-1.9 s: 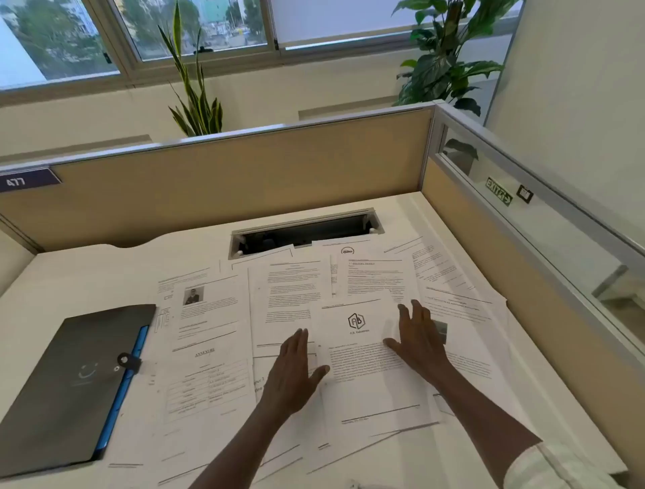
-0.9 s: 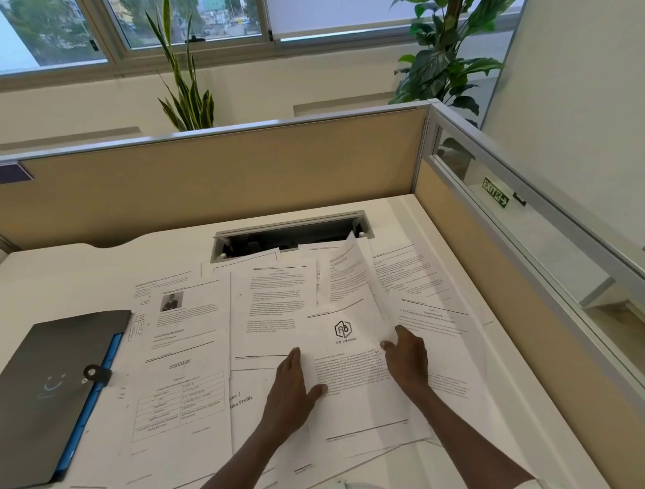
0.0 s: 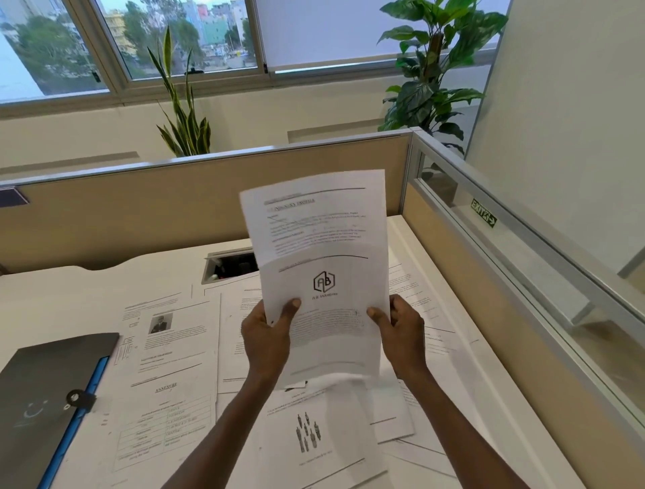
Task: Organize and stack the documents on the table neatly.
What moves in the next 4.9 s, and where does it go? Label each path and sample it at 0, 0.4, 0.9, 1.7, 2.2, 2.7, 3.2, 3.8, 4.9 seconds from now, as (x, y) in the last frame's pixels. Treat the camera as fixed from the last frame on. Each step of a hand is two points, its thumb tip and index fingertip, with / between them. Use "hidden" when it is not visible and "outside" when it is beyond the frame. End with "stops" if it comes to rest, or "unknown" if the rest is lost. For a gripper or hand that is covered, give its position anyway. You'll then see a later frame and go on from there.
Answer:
papers with hexagonal AB logo: (322, 297) (314, 334) (309, 323) (294, 323) (294, 329) (297, 331) (294, 328) (277, 325) (264, 286)
papers with dark photograph: (443, 378) (443, 378) (443, 378) (434, 387) (424, 361) (429, 360) (436, 301) (383, 264) (342, 310)
left hand: (296, 301)/(292, 297) (293, 329)/(273, 313) (284, 331)/(279, 327) (269, 327)/(265, 323) (268, 332)/(263, 328) (274, 334)/(269, 329) (267, 327)/(265, 324) (275, 323)/(271, 319) (302, 308)/(290, 293)
right hand: (369, 310)/(377, 315) (350, 324)/(361, 311) (376, 356)/(383, 333) (449, 373)/(472, 369) (434, 322)/(446, 314) (439, 324)/(452, 313) (448, 282)/(466, 258) (434, 229)/(439, 213) (365, 306)/(373, 294)

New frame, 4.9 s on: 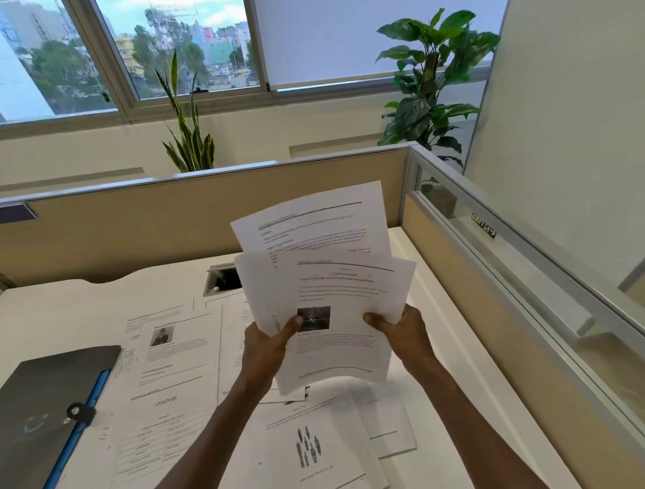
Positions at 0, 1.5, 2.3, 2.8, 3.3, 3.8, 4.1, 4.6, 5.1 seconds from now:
papers with dark photograph: (341, 321) (301, 340) (275, 349) (273, 348) (271, 348) (274, 351) (280, 352) (277, 350) hidden
papers with table form and Dell logo: (388, 418) (388, 418) (363, 374) (355, 359) (353, 363) (367, 361) (377, 329) (366, 273) (329, 339)
left hand: (301, 319)/(289, 304) (287, 349)/(278, 336) (257, 357)/(248, 348) (255, 360)/(243, 355) (252, 355)/(240, 349) (254, 358)/(247, 350) (255, 357)/(251, 347) (258, 353)/(259, 344) (241, 326)/(266, 337)
right hand: (364, 316)/(371, 304) (343, 336)/(344, 336) (358, 381)/(384, 361) (349, 356)/(376, 342) (356, 360)/(371, 345) (370, 346)/(389, 330) (393, 311)/(406, 313) (386, 242)/(402, 223) (362, 311)/(376, 299)

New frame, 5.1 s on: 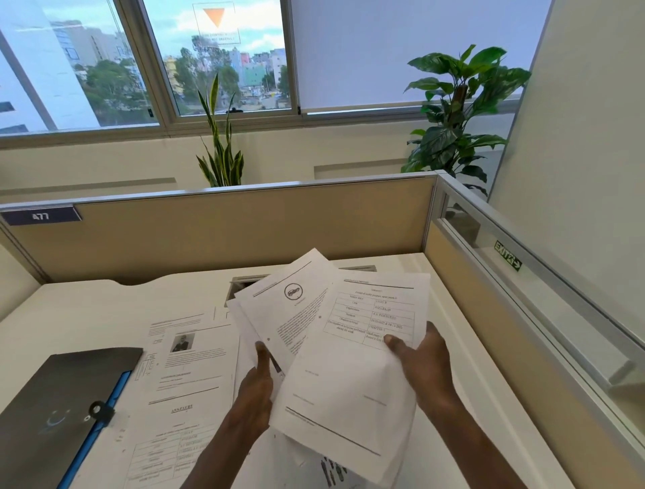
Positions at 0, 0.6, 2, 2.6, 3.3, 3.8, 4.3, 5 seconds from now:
papers with table form and Dell logo: (353, 363) (365, 349) (248, 356) (211, 386) hidden hidden hidden hidden
sheet with tool illustrations: (333, 474) (333, 474) (319, 464) (337, 419) (214, 388) (179, 376) (189, 411) (153, 404)
papers with dense text: (252, 349) (252, 349) (252, 349) (252, 349) (252, 349) (252, 349) (252, 349) (262, 364)
left hand: (265, 340)/(286, 354) (301, 357)/(305, 355) (228, 375)/(224, 366) (189, 394)/(187, 384) (213, 400)/(224, 394) (171, 364)/(203, 354) (195, 422)/(192, 402) (149, 419)/(145, 410)
right hand: (386, 337)/(401, 326) (392, 303)/(394, 301) (332, 447)/(373, 417) (384, 416)/(395, 398) (280, 375)/(299, 378) (269, 369)/(277, 358) (244, 430)/(257, 401) (295, 399)/(338, 395)

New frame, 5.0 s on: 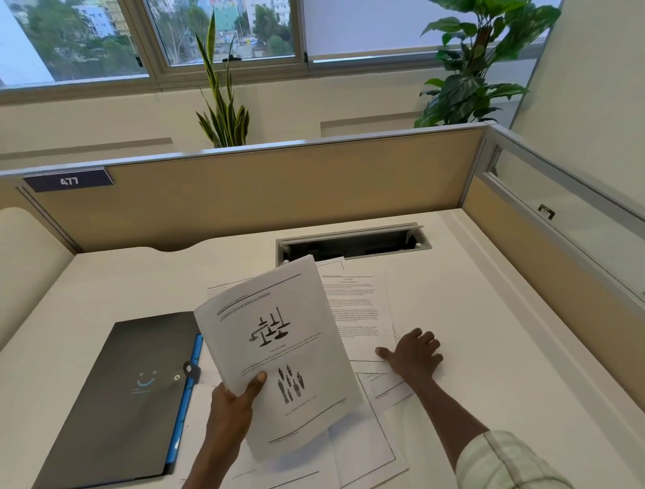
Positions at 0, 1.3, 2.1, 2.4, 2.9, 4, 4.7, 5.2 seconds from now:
sheet with tool illustrations: (280, 358) (308, 351) hidden hidden hidden hidden hidden hidden
papers with dense text: (355, 318) (480, 335) (389, 368) (401, 401) (383, 351) (333, 341) (312, 338) (322, 364)
bibliography title sheet: (388, 388) (388, 388) (388, 388) (388, 388) (388, 388) (390, 332) (396, 294) (369, 300)
left hand: (261, 373)/(255, 365) (294, 362)/(286, 355) (315, 366)/(315, 358) (326, 367)/(330, 366) (330, 338)/(318, 316) (287, 343)/(284, 337) (271, 337)/(265, 336) (302, 346)/(297, 337)
right hand: (377, 348)/(416, 343) (487, 306)/(492, 309) (431, 326)/(434, 320) (405, 349)/(420, 334) (388, 324)/(395, 311) (416, 341)/(441, 330) (434, 309)/(440, 310) (415, 318)/(422, 317)

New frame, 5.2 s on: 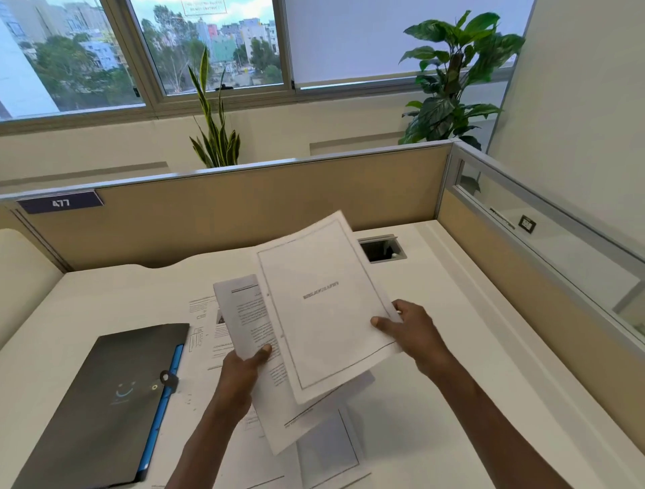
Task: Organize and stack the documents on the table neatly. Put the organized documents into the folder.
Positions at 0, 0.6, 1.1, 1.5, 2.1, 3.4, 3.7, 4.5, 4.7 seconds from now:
bibliography title sheet: (322, 300) (333, 349) (344, 325) (350, 346) (407, 317) (414, 331) stops
papers with annexure table: (252, 454) (252, 454) (252, 454) (252, 454) (252, 454) (235, 393) (239, 392) (306, 320) (294, 283)
sheet with portrait and round emblem: (235, 327) (235, 327) (235, 327) (235, 327) (235, 327) (235, 327) (235, 327) (293, 332) (291, 333)
left hand: (270, 349)/(266, 341) (275, 336)/(300, 341) (317, 337)/(315, 323) (329, 362)/(325, 352) (334, 347)/(330, 343) (277, 418)/(249, 391) (282, 416)/(250, 387) (299, 360)/(274, 353) (295, 330)/(294, 335)
right hand: (371, 318)/(379, 317) (358, 341)/(363, 329) (377, 323)/(380, 308) (376, 366)/(377, 350) (433, 336)/(441, 324) (304, 397)/(341, 375) (324, 394)/(344, 379) (386, 297)/(382, 291) (376, 264)/(370, 258)

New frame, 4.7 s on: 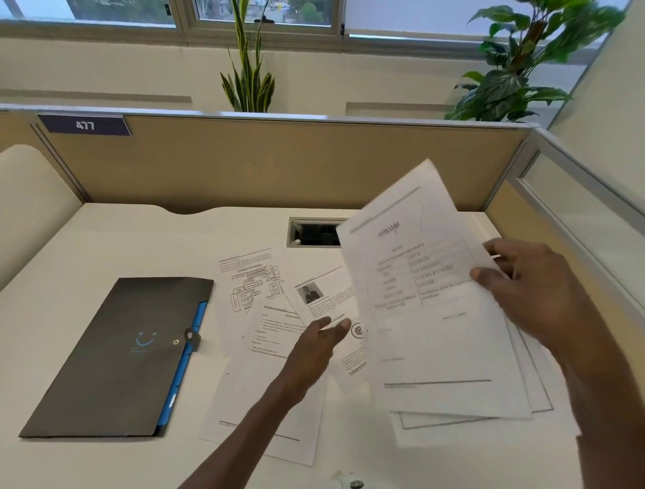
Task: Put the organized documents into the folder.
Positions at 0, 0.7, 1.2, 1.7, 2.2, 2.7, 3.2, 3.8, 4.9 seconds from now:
papers with annexure table: (433, 297) (284, 302) (234, 324) (233, 320) (236, 296) hidden hidden hidden hidden
sheet with portrait and round emblem: (336, 318) (364, 315) (344, 323) (344, 286) (299, 300) (297, 273) (272, 291) (150, 249) (164, 235)
sheet with a few text lines: (267, 388) (267, 388) (267, 388) (267, 388) (267, 388) (267, 388) (267, 388) (293, 361) (248, 284)
sheet with block diagram: (252, 287) (252, 287) (252, 287) (252, 287) (252, 287) (252, 287) (252, 287) (252, 287) (247, 254)
left hand: (347, 319)/(334, 318) (251, 308)/(251, 299) (199, 331)/(200, 321) (201, 326)/(201, 317) (261, 316)/(265, 313) (264, 290)/(259, 273) (242, 304)/(241, 302) (134, 277)/(131, 275) (147, 258)/(144, 256)
right hand: (471, 267)/(464, 259) (370, 314)/(392, 312) (358, 341)/(398, 326) (386, 294)/(392, 289) (332, 319)/(348, 315) (328, 296)/(337, 284) (316, 354)/(340, 330) (342, 369)/(367, 338) (295, 284)/(307, 284)

